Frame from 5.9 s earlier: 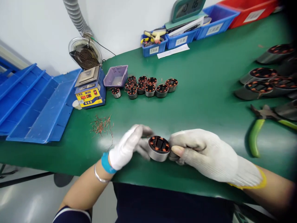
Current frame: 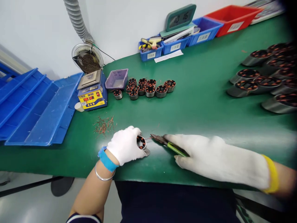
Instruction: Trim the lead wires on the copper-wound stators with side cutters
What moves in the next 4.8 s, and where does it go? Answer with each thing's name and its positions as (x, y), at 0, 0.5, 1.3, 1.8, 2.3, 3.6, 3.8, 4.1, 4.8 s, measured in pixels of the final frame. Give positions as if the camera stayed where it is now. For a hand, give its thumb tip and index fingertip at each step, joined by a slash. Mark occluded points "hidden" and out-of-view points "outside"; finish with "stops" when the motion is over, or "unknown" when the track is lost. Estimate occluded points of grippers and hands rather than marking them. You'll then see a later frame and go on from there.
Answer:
green-handled side cutters: (171, 146) (190, 136) (222, 127) (224, 124) (226, 121) (230, 119) stops
copper-wound stator: (141, 142) (148, 134) (248, 99) stops
copper-wound stator: (134, 94) (134, 94) (134, 94) (134, 94) (131, 91) (155, 135) stops
left hand: (148, 151)/(138, 140) (133, 131)/(129, 117) (192, 155)/(179, 121) (157, 114)/(134, 105) (139, 95)/(134, 94) (165, 141)/(144, 111) (165, 142)/(143, 111) (165, 142)/(146, 111) (165, 144)/(147, 112)
right hand: (178, 155)/(169, 143) (148, 137)/(144, 127) (216, 138)/(208, 124) unknown

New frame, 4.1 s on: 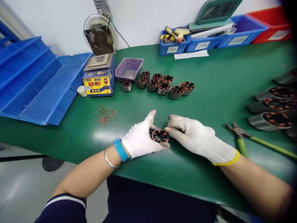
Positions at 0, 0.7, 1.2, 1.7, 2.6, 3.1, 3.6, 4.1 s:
copper-wound stator: (160, 136) (159, 136) (159, 137) (154, 136) (160, 140) (159, 139) (170, 137) (172, 147)
left hand: (169, 146)/(154, 110) (168, 147)/(155, 110) (167, 148)/(157, 113) (159, 146)/(158, 117) (160, 141)/(162, 139) (163, 160)/(165, 119) (172, 154)/(169, 129) (166, 131)/(163, 147)
right hand: (167, 127)/(170, 134) (171, 133)/(175, 137) (176, 135)/(176, 139) (165, 140)/(160, 137) (169, 138)/(165, 129) (163, 140)/(170, 149) (180, 143)/(177, 153) (183, 146)/(192, 162)

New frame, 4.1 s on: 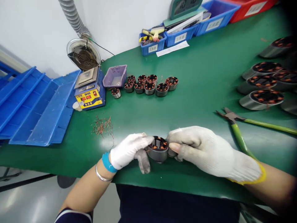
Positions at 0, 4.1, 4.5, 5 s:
green-handled side cutters: (237, 121) (170, 148) (165, 145) (165, 145)
copper-wound stator: (158, 149) (137, 146) (147, 142) outside
left hand: (151, 134)/(156, 148) (123, 117)/(121, 111) (124, 113)/(120, 110) (132, 115)/(127, 113)
right hand: (166, 146)/(181, 161) (176, 156)/(176, 144) (148, 144)/(144, 133) (275, 108)/(288, 93)

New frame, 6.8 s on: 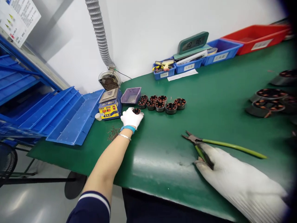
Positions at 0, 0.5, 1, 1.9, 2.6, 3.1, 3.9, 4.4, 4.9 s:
copper-wound stator: (136, 112) (166, 151) (165, 154) (165, 155) (164, 154) (165, 155) (164, 156) (168, 156) (170, 159)
left hand: (143, 114)/(135, 110) (180, 161)/(164, 131) (182, 166)/(165, 133) (184, 173)/(169, 135) (181, 173)/(171, 137) (179, 173)/(172, 139) (181, 168)/(172, 150) (171, 162)/(175, 156) (173, 162)/(175, 157)

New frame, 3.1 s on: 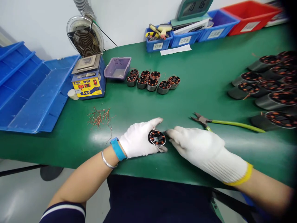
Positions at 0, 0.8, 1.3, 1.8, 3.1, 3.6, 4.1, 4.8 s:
copper-wound stator: (157, 138) (157, 140) (158, 141) (159, 143) (162, 140) (172, 148) (176, 154) (164, 153)
left hand: (168, 153)/(162, 120) (171, 149)/(162, 132) (161, 144)/(166, 137) (163, 144)/(164, 139) (171, 137)/(161, 131) (161, 133)/(158, 147) (186, 188)/(178, 173) (170, 143)/(164, 152)
right hand: (172, 137)/(170, 139) (174, 147)/(179, 150) (171, 136)/(169, 117) (171, 138)/(177, 146) (171, 143)/(178, 151) (186, 146)/(189, 158) (187, 141)/(183, 153) (170, 148)/(184, 160)

